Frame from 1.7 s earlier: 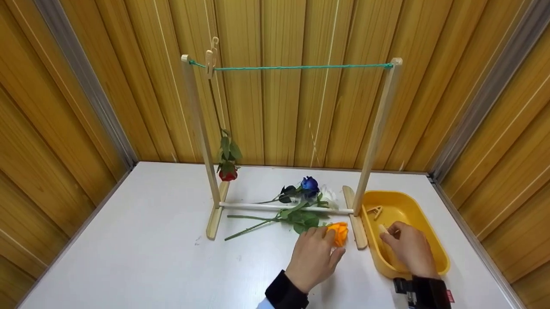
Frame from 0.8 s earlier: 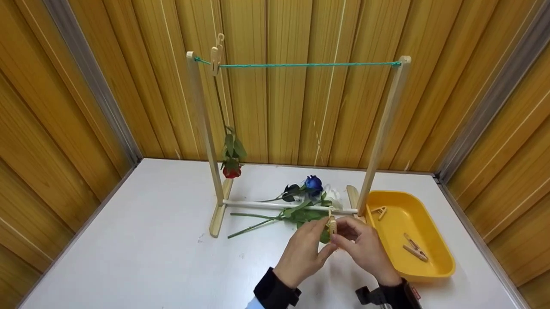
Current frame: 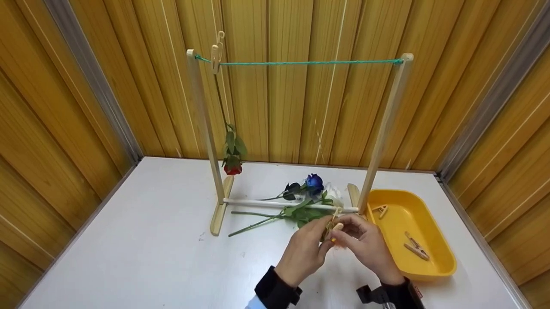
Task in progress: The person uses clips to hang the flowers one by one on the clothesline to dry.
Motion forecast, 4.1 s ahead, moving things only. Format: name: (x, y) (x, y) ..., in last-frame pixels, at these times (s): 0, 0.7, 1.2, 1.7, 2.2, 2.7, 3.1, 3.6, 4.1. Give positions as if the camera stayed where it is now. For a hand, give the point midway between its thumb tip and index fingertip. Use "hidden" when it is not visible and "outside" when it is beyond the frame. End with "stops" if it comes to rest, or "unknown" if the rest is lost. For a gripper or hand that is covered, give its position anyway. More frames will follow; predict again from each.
white rose: (302, 204) (302, 204) (302, 204) (302, 204) (302, 204) (301, 203) (298, 194) (302, 199) (305, 215)
beige hooked clothespin: (335, 222) (343, 221) (353, 218) (354, 218) (356, 216) (357, 216) (358, 216) stops
left hand: (339, 231) (326, 235) (282, 223) (278, 218) (280, 214) (280, 210) (279, 207) (279, 205) (283, 218)
right hand: (338, 230) (344, 228) (353, 225) (355, 225) (356, 224) (357, 224) (357, 224) (359, 223) (360, 221)

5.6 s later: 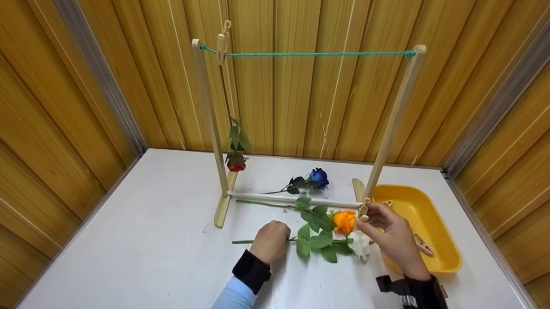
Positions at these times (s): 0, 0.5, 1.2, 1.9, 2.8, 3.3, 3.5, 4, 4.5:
white rose: (313, 241) (315, 243) (316, 243) (315, 243) (313, 227) (311, 218) (310, 213) (306, 208) (294, 199)
beige hooked clothespin: (364, 211) (364, 211) (363, 212) (360, 213) (360, 213) (361, 212) (361, 211) (354, 188) (344, 150)
left hand: (284, 245) (288, 245) (280, 237) (274, 236) (277, 211) (281, 196) (280, 190) (283, 173) (288, 154)
right hand: (363, 218) (363, 219) (362, 220) (359, 221) (360, 222) (360, 222) (360, 219) (354, 196) (346, 157)

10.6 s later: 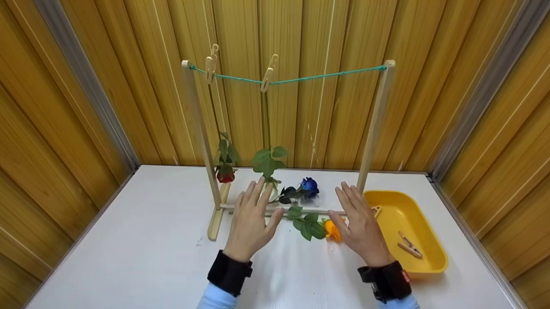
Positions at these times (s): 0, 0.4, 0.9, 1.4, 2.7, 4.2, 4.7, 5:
pinkish hooked clothespin: (409, 248) (409, 248) (409, 248) (409, 248) hidden (399, 237) (373, 220) (352, 218)
left hand: (281, 199) (284, 214) (288, 223) (297, 228) (349, 243) (369, 257) (351, 245) (339, 237)
right hand: (338, 203) (341, 215) (343, 218) (352, 216) (404, 228) (401, 243) (378, 225) (357, 224)

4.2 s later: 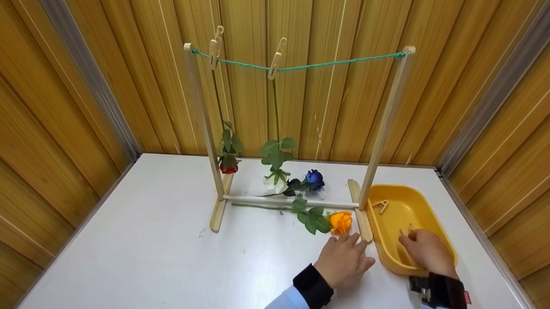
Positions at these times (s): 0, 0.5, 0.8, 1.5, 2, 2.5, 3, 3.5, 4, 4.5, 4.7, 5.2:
orange rose: (304, 212) (304, 212) (304, 212) (304, 212) (304, 212) (304, 212) (304, 212) (303, 213) (301, 221) (304, 232) (305, 241) (309, 245)
pinkish hooked clothespin: (407, 233) (382, 215) (360, 213) (331, 219) (330, 219) (336, 216) (347, 213) (351, 213) (353, 213) (357, 211) stops
left hand: (376, 253) (358, 240) (345, 232) (339, 234) (337, 234) (331, 234) (301, 219) (293, 218) (286, 224) (287, 234) (288, 242) (291, 246)
right hand: (408, 240) (386, 221) (364, 219) (337, 225) (333, 224) (336, 223) (348, 220) (351, 219) (353, 220) stops

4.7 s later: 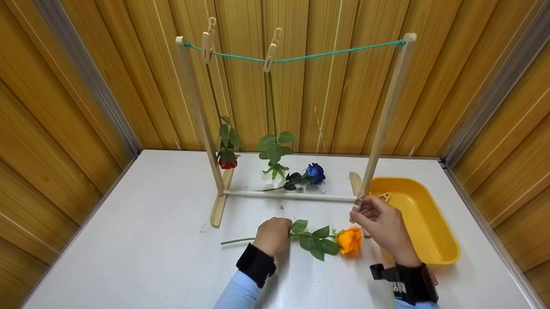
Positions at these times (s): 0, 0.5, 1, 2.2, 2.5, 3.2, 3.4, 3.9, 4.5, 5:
orange rose: (305, 235) (309, 240) (310, 241) (310, 241) (310, 242) (308, 239) (304, 233) (302, 221) (305, 215) (311, 201)
pinkish hooked clothespin: (357, 204) (358, 204) (360, 203) (359, 205) (358, 205) (359, 204) (359, 205) (359, 205) (364, 202) (369, 192)
left hand: (289, 237) (291, 241) (290, 240) (281, 242) (281, 241) (282, 224) (282, 215) (282, 208) (290, 195) (306, 179)
right hand: (357, 213) (358, 213) (359, 212) (360, 210) (359, 210) (360, 210) (360, 210) (360, 210) (364, 208) (371, 197)

